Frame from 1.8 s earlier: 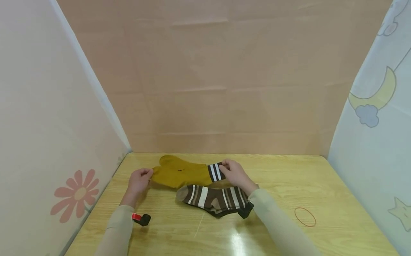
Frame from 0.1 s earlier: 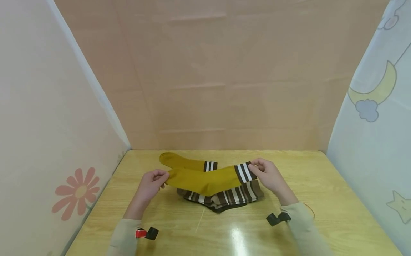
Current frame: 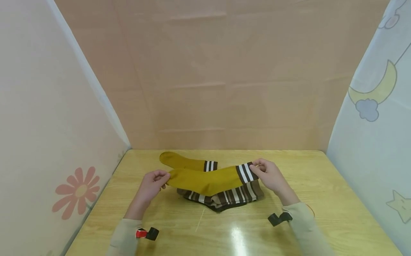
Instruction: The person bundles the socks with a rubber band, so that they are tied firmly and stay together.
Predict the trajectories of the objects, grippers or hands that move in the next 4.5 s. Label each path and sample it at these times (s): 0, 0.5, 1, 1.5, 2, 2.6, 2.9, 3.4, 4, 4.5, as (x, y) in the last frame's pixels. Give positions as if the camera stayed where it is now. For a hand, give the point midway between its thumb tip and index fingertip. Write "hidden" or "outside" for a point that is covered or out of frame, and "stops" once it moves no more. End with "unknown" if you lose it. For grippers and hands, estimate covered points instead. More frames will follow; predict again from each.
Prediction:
mustard yellow sock with striped cuff: (211, 181) (217, 182) (220, 187) (221, 192) stops
left hand: (171, 177) (174, 179) (178, 184) (182, 187) (182, 189) (181, 195) (181, 196) (182, 197) (178, 191) (167, 175)
right hand: (254, 168) (261, 171) (264, 177) (262, 183) (262, 184) (261, 184) (260, 184) (260, 184) (255, 175) (234, 172)

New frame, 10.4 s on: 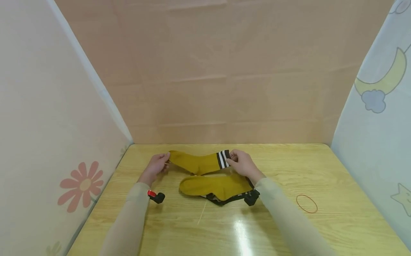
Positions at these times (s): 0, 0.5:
right hand: (231, 160) (238, 157)

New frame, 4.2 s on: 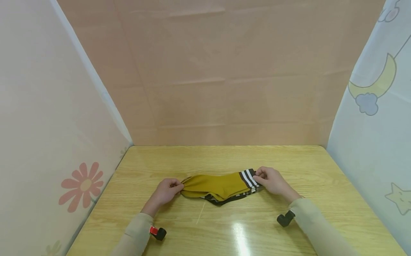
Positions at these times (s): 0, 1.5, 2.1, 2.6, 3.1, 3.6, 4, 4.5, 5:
mustard yellow sock with striped cuff: (221, 184) (221, 185) (221, 185) (224, 189) (213, 182) (212, 183) (211, 182) stops
brown striped socks: (219, 203) (219, 203) (219, 203) (227, 199) (234, 198) (234, 199) (233, 198) (231, 199) (228, 198)
red rubber band: hidden (301, 204) (301, 204) (301, 204) (302, 203) (303, 203) (303, 202) (296, 192) (277, 182)
left hand: (184, 190) (200, 176) (239, 177) (246, 183) (248, 186) (250, 184) (249, 183) (251, 185) (249, 181)
right hand: (258, 179) (271, 184) (294, 190) (301, 197) (301, 197) (302, 197) (302, 197) (300, 189) (282, 176)

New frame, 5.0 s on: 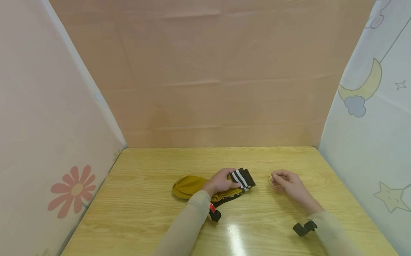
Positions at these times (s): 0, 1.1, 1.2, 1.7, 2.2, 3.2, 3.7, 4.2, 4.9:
mustard yellow sock with striped cuff: (205, 184) (204, 184) (204, 184) (204, 183) (203, 183) (212, 193) (213, 193) (216, 193) (218, 194)
red rubber band: (273, 182) (259, 178) (260, 177) (261, 174) (250, 174) (233, 177) stops
left hand: (245, 182) (245, 183) (244, 182) (243, 181) (243, 180) (239, 184) (236, 181) (237, 181) (241, 181)
right hand: (277, 177) (265, 173) (266, 172) (265, 172) (251, 174) (235, 177) (233, 180) (234, 183) (239, 180)

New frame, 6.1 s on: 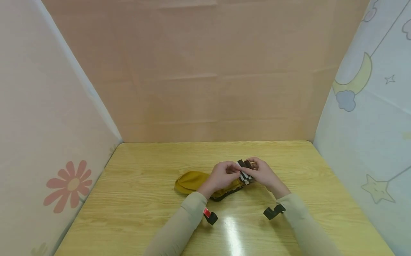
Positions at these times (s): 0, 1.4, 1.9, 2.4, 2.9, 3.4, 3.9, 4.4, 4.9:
mustard yellow sock with striped cuff: (205, 181) (201, 180) (200, 178) stops
brown striped socks: (225, 195) (228, 184) (227, 181) stops
left hand: (245, 174) (238, 177) (234, 175) stops
right hand: (247, 166) (236, 166) (238, 173) (236, 179) (245, 181) (246, 185) (242, 180) (242, 180) (248, 183)

